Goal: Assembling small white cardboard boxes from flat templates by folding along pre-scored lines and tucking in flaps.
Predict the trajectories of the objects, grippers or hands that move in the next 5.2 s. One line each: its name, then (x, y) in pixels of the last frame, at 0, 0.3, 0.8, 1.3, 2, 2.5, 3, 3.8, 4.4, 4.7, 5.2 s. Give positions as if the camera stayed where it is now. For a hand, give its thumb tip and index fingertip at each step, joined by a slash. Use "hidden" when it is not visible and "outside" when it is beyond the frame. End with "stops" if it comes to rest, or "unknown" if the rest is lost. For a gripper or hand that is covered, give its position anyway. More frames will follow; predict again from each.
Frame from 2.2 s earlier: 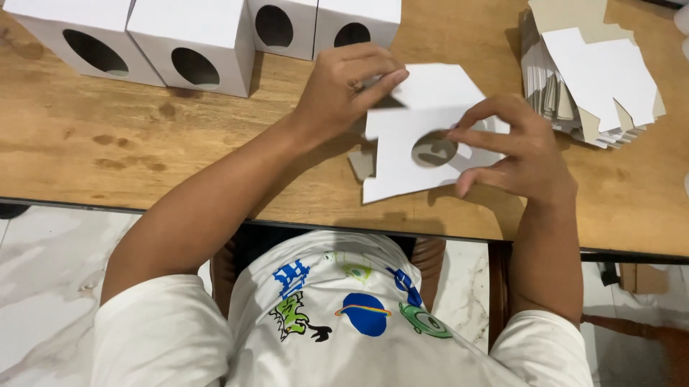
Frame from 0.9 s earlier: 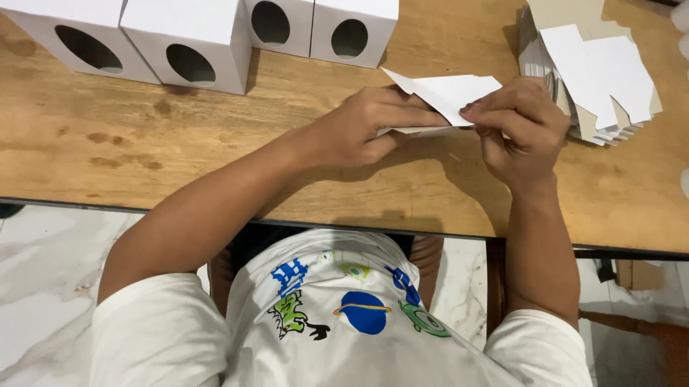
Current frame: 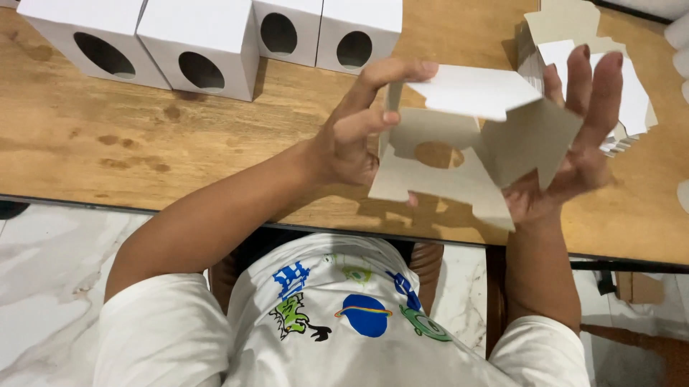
white cardboard box with oval window: (463, 140) (462, 148) (446, 141) (444, 131) (433, 110) (448, 134) (446, 134) (463, 122) (479, 111) (473, 105) (479, 76)
left hand: (415, 202)/(395, 120) (387, 197)/(383, 135) (383, 123)/(382, 114) (413, 139)/(397, 114) (401, 96)/(400, 51) (447, 152)/(435, 93) (453, 153)/(430, 123) (463, 177)/(443, 147) (457, 157)/(455, 150) (440, 146)/(438, 150) (413, 120)/(423, 41)
right hand: (505, 196)/(559, 151) (493, 205)/(586, 198) (454, 181)/(486, 184) (450, 159)/(483, 145) (409, 138)/(409, 152) (456, 124)/(453, 130) (458, 126)/(456, 130) (493, 137)/(475, 145) (478, 151)/(460, 160) (491, 124)/(466, 143) (456, 141)/(460, 132)

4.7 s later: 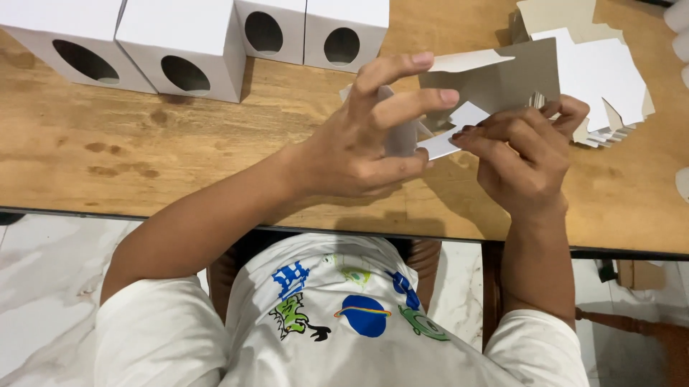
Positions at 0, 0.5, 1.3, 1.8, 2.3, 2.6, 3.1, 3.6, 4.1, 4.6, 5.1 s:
white cardboard box with oval window: (465, 102) (471, 72) (465, 111) (477, 114) (476, 97) (461, 90) (440, 74) (435, 69) (457, 72) (461, 66) (448, 72)
left hand: (432, 145)/(428, 150) (405, 117)/(410, 38) (404, 108)/(425, 84) (431, 144)/(418, 90) (423, 130)/(409, 112) (437, 170)/(429, 122) (427, 120)/(402, 97) (425, 121)/(403, 94) (435, 143)/(408, 102) (434, 140)/(406, 95) (433, 144)/(412, 106)
right hand: (484, 121)/(459, 141) (448, 139)/(453, 130) (538, 133)/(529, 113) (561, 156)/(534, 143) (459, 204)/(500, 159) (444, 142)/(475, 145) (430, 140)/(438, 108) (445, 129)/(458, 94) (467, 135)/(492, 105) (482, 102)/(465, 122) (480, 130)/(487, 94)

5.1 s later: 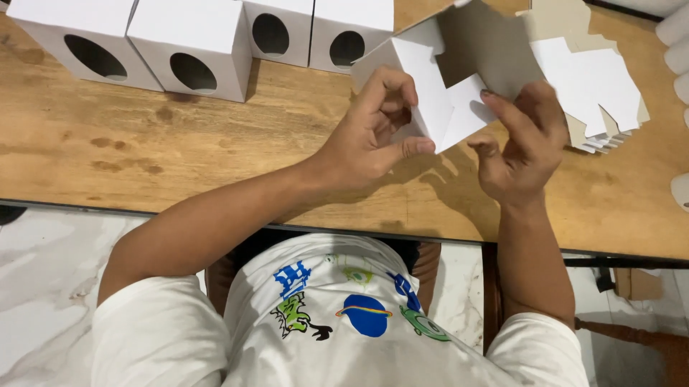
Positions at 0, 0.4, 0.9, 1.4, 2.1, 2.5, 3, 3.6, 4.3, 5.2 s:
white cardboard box with oval window: (450, 75) (434, 77) (472, 87) (443, 101) (442, 114) (441, 114) (443, 118) (441, 113) (437, 90) (432, 94)
left hand: (435, 144)/(415, 106) (431, 153)/(423, 128) (406, 103)/(403, 100) (387, 111)/(373, 108) (414, 104)/(393, 116) (412, 97)/(380, 115) (416, 109)/(382, 129) (401, 102)/(390, 111) (397, 101)/(378, 117) (383, 89)/(374, 113)
right hand: (480, 131)/(487, 97) (493, 103)/(499, 83) (537, 109)/(529, 119) (461, 140)/(448, 144) (497, 114)/(492, 118) (485, 121)/(477, 128) (502, 111)/(493, 118) (484, 119)/(479, 104) (474, 99)/(475, 76) (460, 102)/(493, 79)

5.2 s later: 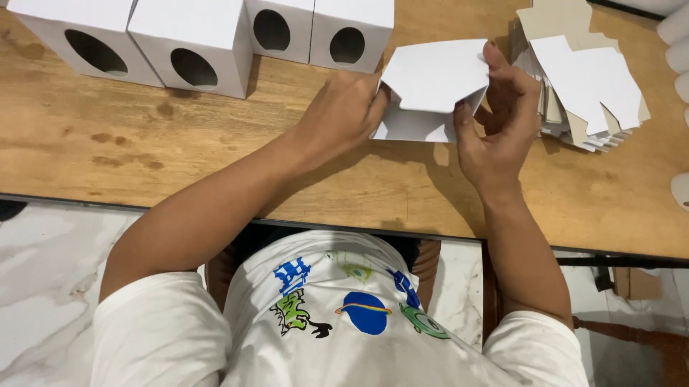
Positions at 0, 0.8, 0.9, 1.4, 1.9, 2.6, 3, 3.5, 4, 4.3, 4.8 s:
white cardboard box with oval window: (431, 91) (442, 76) (443, 74) (440, 80) (443, 99) (449, 73) (439, 78) (438, 68) stops
left hand: (382, 87)/(373, 111) (400, 90)/(368, 118) (397, 92)/(370, 121) (396, 81)/(387, 85) (412, 102)/(402, 82) (421, 117)/(441, 77) (408, 88)/(433, 61) (409, 116)/(442, 83) (424, 122)/(435, 68) (425, 127)/(434, 67) (423, 120)/(434, 69)
right hand: (459, 100)/(492, 76) (481, 112)/(485, 78) (489, 113)/(484, 74) (477, 102)/(485, 76) (510, 159)/(478, 126) (449, 172)/(516, 81) (433, 157)/(476, 96) (433, 123)/(481, 84) (443, 112)/(495, 78) (438, 111)/(493, 74) (445, 110)/(489, 77)

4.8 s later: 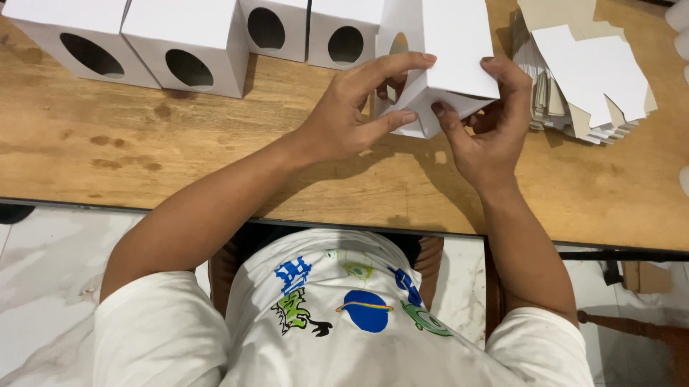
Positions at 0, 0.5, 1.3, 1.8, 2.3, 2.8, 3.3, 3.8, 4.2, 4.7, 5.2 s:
white cardboard box with oval window: (436, 65) (438, 67) (420, 108) (419, 103) (419, 81) (433, 87) (425, 86) (435, 102) (432, 91) (446, 83) (437, 70)
left hand: (418, 115)/(428, 62) (413, 107)/(418, 46) (416, 129)/(409, 108) (412, 129)/(405, 134) (402, 104)/(395, 110) (422, 130)/(412, 112) (419, 118)/(422, 111) (417, 145)/(408, 116) (417, 135)/(411, 130) (409, 128)/(403, 125) (412, 126)/(406, 103)
right hand: (442, 105)/(486, 69) (445, 120)/(494, 72) (434, 125)/(438, 105) (423, 131)/(421, 129) (493, 110)/(501, 79) (442, 114)/(445, 110) (486, 100)/(464, 118) (431, 145)/(423, 128) (459, 137)/(437, 123) (484, 107)/(517, 36) (427, 133)/(454, 65)

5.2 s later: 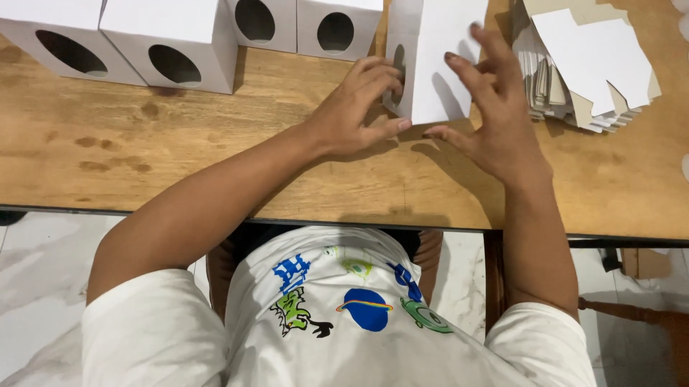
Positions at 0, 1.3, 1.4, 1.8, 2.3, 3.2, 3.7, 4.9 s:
white cardboard box with oval window: (431, 62) (424, 102) (421, 103) (416, 86) (415, 82) (416, 82) (407, 127) (424, 83)
left hand: (406, 122)/(400, 98) (418, 127)/(383, 123) (418, 112)/(379, 122) (407, 102)/(393, 132) (416, 122)/(399, 111) (397, 109)/(390, 82) (377, 88)/(402, 90) (411, 116)/(430, 105)
right hand: (422, 128)/(448, 58) (426, 119)/(418, 94) (424, 122)/(415, 97) (414, 121)/(424, 91) (421, 111)/(426, 114) (428, 109)/(433, 112) (479, 105)/(467, 103) (456, 86)/(455, 72)

